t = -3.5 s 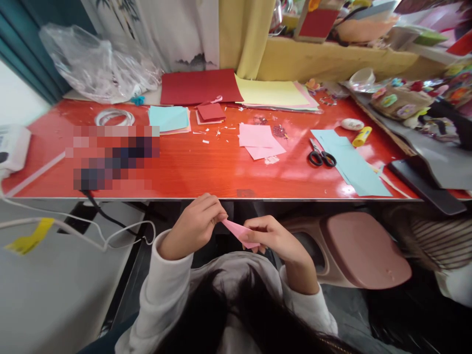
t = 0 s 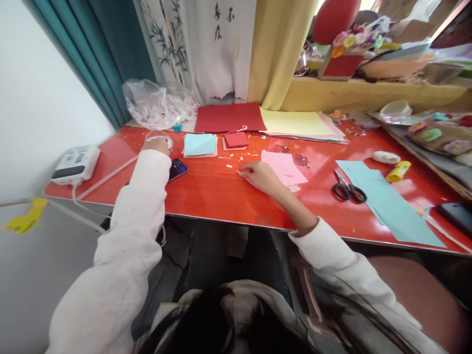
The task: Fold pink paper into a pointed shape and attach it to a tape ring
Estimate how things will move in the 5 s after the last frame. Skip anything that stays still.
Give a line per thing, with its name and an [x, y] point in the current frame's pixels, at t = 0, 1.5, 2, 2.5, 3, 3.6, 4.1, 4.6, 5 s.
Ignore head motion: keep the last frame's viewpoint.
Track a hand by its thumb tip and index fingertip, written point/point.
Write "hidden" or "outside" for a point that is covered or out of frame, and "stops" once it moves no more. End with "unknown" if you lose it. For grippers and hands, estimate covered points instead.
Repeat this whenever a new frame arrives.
folded pointed pink paper: hidden [262, 192] [262, 184] [278, 215] [269, 222] [267, 214] stops
thin white tape ring: hidden [275, 256] [359, 247] [300, 198] [297, 195] [284, 286] [280, 260] [280, 257] [278, 254]
left hand: [182, 134]/[180, 128] [256, 248]/[267, 252] [254, 184]/[252, 182] [286, 231]/[274, 219] [272, 215]/[267, 212] [269, 211]/[260, 201] [270, 215]/[268, 209] [266, 217]/[263, 188] [267, 218]/[270, 202]
right hand: [240, 170]/[240, 173] [282, 265]/[265, 270] [382, 234]/[383, 200] [285, 208]/[301, 170] [291, 213]/[284, 190] [277, 256]/[263, 259] [271, 226]/[263, 241] stops

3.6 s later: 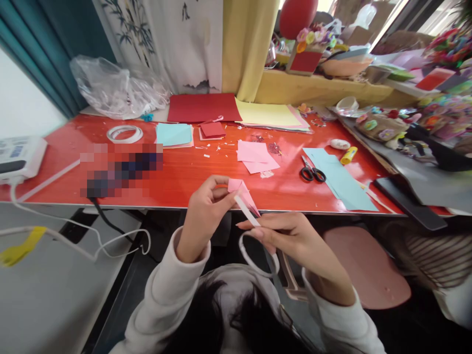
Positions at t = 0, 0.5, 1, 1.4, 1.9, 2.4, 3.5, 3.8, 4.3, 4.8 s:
folded pointed pink paper: [242, 193] [239, 193] [239, 194] [240, 196] [240, 198] [236, 197] [234, 202] [225, 197] [219, 200] [219, 201]
thin white tape ring: [259, 254] [255, 234] [255, 233] [254, 231] [256, 231] [255, 231] [228, 240] [257, 243] [257, 260] [258, 261]
left hand: [244, 192]/[236, 184] [245, 195]/[244, 192] [242, 198]/[239, 172] [243, 199]/[246, 184] [243, 200]/[245, 185] [238, 193]/[233, 176] [238, 197]/[238, 199] [230, 194]/[230, 194] [220, 190]/[219, 190] [220, 191]/[220, 191]
right hand: [252, 229]/[241, 235] [247, 205]/[241, 221] [247, 204]/[245, 223] [246, 204]/[245, 223] [246, 204]/[246, 223] [242, 203]/[241, 221] [236, 214]/[234, 229] [239, 218]/[236, 227] [239, 222]/[238, 233] [239, 224]/[240, 236]

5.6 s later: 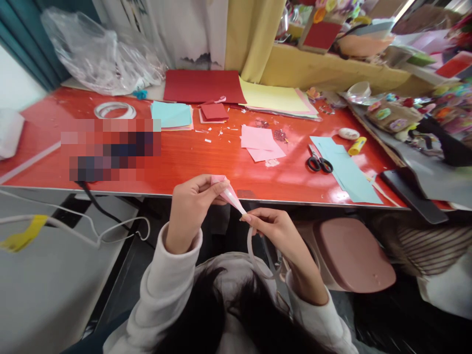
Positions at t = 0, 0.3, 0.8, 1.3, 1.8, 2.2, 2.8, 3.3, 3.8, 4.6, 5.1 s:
folded pointed pink paper: [227, 193] [229, 194] [239, 217] [244, 226] [246, 226] [239, 225] [230, 224] [244, 222] [245, 223] [248, 234] [249, 234]
thin white tape ring: [263, 251] [260, 250] [261, 211] [267, 218] [273, 202] [269, 220] [256, 183] stops
black-handled scissors: [318, 160] [318, 160] [318, 160] [318, 160] [318, 160] [318, 160] [318, 160] [319, 158] [332, 160] [269, 231] [266, 233]
left hand: [229, 180]/[228, 180] [230, 184]/[227, 184] [243, 217]/[244, 217] [250, 230]/[245, 232] [257, 229]/[251, 229] [252, 218]/[242, 223] [248, 205]/[248, 202] [255, 207]/[249, 195] [252, 207]/[253, 189] [257, 214]/[241, 188] [256, 215]/[241, 203]
right hand: [243, 215]/[241, 220] [246, 218]/[244, 201] [260, 219]/[253, 208] [265, 227]/[259, 212] [276, 219]/[258, 214] [274, 218]/[258, 203] [287, 180]/[282, 166] [314, 162]/[325, 157] [323, 164]/[308, 157] [266, 247]/[251, 240] [262, 247]/[252, 244]

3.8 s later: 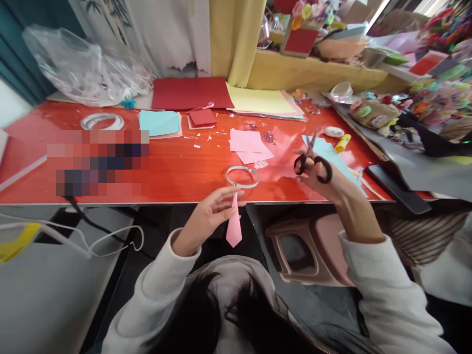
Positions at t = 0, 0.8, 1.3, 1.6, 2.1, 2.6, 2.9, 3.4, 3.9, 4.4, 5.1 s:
folded pointed pink paper: [234, 226] [238, 237] [239, 237] [243, 240] [244, 241] [244, 243] [227, 246] [227, 186] [223, 196] [218, 207] [225, 190]
thin white tape ring: [242, 177] [242, 177] [242, 177] [242, 177] [242, 177] [242, 177] [242, 177] [245, 188] [218, 172] stops
black-handled scissors: [312, 160] [252, 233] [250, 235] [249, 235] [249, 235] [249, 235] [254, 233] [261, 222] [271, 230] [256, 196] [273, 192]
left hand: [240, 211]/[240, 192] [245, 217]/[230, 192] [244, 217]/[230, 207] [245, 217]/[229, 209] [243, 219]/[226, 213] [243, 219]/[226, 213] [234, 221]/[220, 213] [236, 200]/[242, 198] [218, 188]/[225, 171] [224, 212]/[224, 176] [197, 207]/[202, 206]
right hand: [306, 164]/[293, 158] [254, 249]/[242, 243] [250, 249]/[243, 247] [248, 248]/[240, 245] [242, 252]/[240, 244] [242, 250]/[248, 252] [248, 242]/[254, 245] [256, 238]/[248, 228] [274, 245]/[252, 221] [237, 210]/[240, 192] [258, 191]/[268, 185]

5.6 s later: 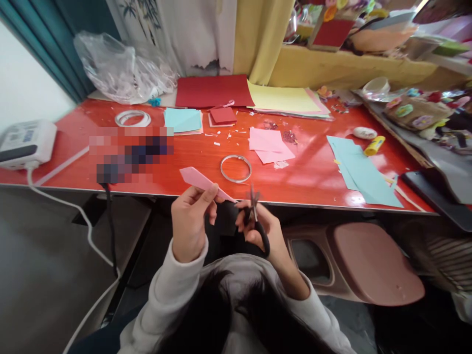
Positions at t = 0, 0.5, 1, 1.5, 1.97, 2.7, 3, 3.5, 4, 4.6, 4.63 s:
folded pointed pink paper: [203, 183] [203, 187] [204, 189] [204, 189] [207, 190] [208, 190] [207, 190] [204, 191] [208, 193] [178, 178] [185, 177]
black-handled scissors: [255, 216] [246, 232] [247, 234] [249, 236] [247, 236] [247, 237] [245, 236] [243, 236] [244, 235] [267, 219] [269, 218]
left hand: [218, 186]/[218, 196] [221, 190]/[220, 200] [223, 192]/[223, 204] [222, 192]/[220, 203] [225, 194]/[224, 205] [225, 195]/[224, 207] [224, 194]/[223, 206] [222, 193]/[222, 205] [226, 198]/[224, 209] [182, 178]/[191, 171] [181, 178]/[191, 168]
right hand: [242, 233]/[238, 210] [242, 255]/[229, 230] [239, 256]/[230, 234] [240, 258]/[230, 237] [238, 258]/[230, 238] [234, 258]/[236, 245] [229, 254]/[236, 246] [230, 253]/[234, 249] [235, 250]/[231, 246] [250, 223]/[250, 218] [252, 222]/[253, 214]

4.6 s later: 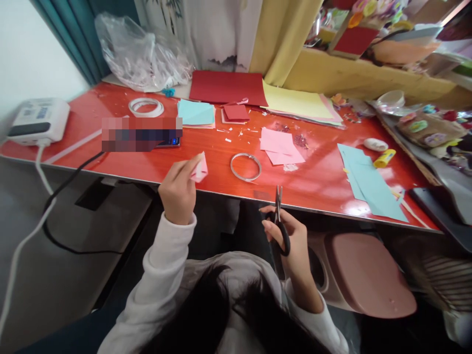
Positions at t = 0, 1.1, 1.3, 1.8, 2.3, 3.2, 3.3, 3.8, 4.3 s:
folded pointed pink paper: [200, 169] [219, 173] stops
thin white tape ring: [246, 167] [246, 167] [246, 167] [246, 167] [246, 167] [246, 167] [246, 167] [259, 166] [278, 194]
black-handled scissors: [278, 218] [275, 212] [272, 215] [295, 222] [303, 222] [311, 217] [321, 214] [332, 190] [340, 186]
left hand: [193, 170]/[204, 161] [250, 204]/[253, 201] [247, 212]/[248, 210] [220, 140]/[220, 142] [226, 137]/[226, 141] unknown
right hand: [260, 220]/[261, 213] [269, 214]/[278, 182] [271, 220]/[270, 189] [288, 222]/[297, 203] [301, 226]/[309, 208] [304, 222]/[318, 200] [306, 219]/[331, 194] [336, 198]/[334, 182] [319, 185]/[324, 166]

